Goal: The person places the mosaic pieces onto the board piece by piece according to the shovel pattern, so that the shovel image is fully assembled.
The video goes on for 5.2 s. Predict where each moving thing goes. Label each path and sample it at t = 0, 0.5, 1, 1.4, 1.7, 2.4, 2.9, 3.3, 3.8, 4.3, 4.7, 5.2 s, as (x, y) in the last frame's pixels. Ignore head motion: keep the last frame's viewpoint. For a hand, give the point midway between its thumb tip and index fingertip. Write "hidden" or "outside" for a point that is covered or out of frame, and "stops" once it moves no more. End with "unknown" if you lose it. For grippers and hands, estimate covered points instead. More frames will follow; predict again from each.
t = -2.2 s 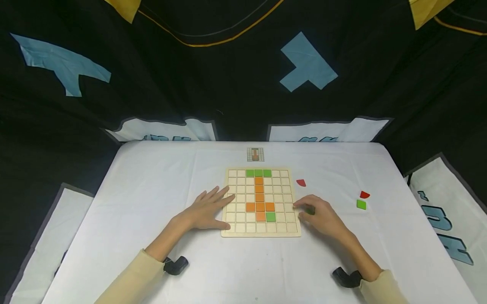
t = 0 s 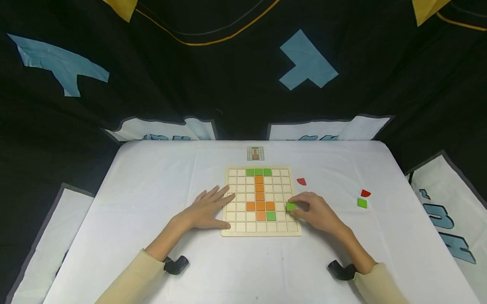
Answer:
green square tile: (291, 207) (263, 210) (254, 214) (252, 216) stops
right hand: (283, 207) (256, 210) (247, 215) (244, 217) (244, 217) (244, 217) (244, 216) (254, 211) (301, 202) (342, 199) (354, 204) (356, 205)

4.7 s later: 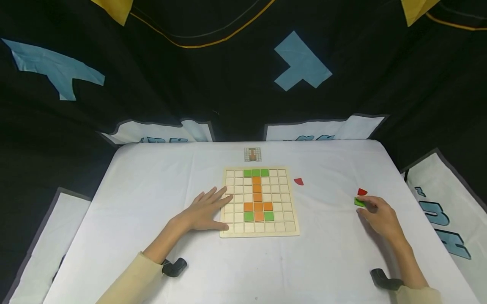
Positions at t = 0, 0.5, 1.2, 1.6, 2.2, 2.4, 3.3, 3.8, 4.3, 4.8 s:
green square tile: (359, 202) (359, 203) (345, 198) (314, 200) (273, 216) (265, 222) (260, 227) stops
right hand: (351, 203) (353, 203) (339, 198) (308, 199) (268, 216) (260, 222) (255, 227) stops

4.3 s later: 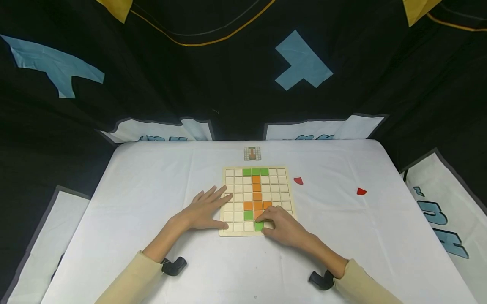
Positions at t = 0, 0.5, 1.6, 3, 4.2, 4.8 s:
red quarter-circle tile: (299, 181) (299, 181) (298, 180) (267, 200) (249, 226) (249, 226)
right hand: (254, 225) (255, 224) (294, 181) (260, 200) (243, 227) (242, 227)

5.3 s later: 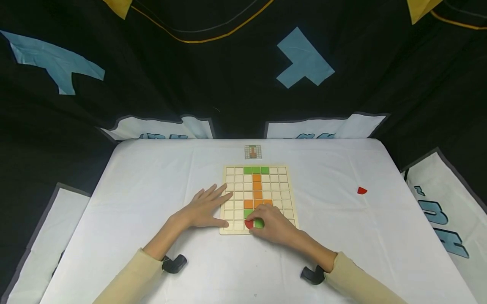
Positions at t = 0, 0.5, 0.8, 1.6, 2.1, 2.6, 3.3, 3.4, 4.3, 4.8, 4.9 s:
red quarter-circle tile: (361, 191) (361, 191) (361, 191) (361, 191) (362, 191) (362, 191) (362, 190) (362, 189) (326, 190) (293, 203) (288, 206)
right hand: (243, 225) (242, 224) (242, 224) (288, 202) (338, 189) (355, 191) (352, 190) (351, 190) (317, 189) (284, 203) (279, 207)

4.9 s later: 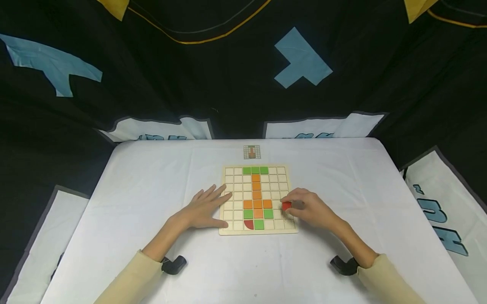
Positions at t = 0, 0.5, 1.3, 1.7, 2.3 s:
red quarter-circle tile: (287, 206) (271, 222) stops
right hand: (278, 207) (263, 222) stops

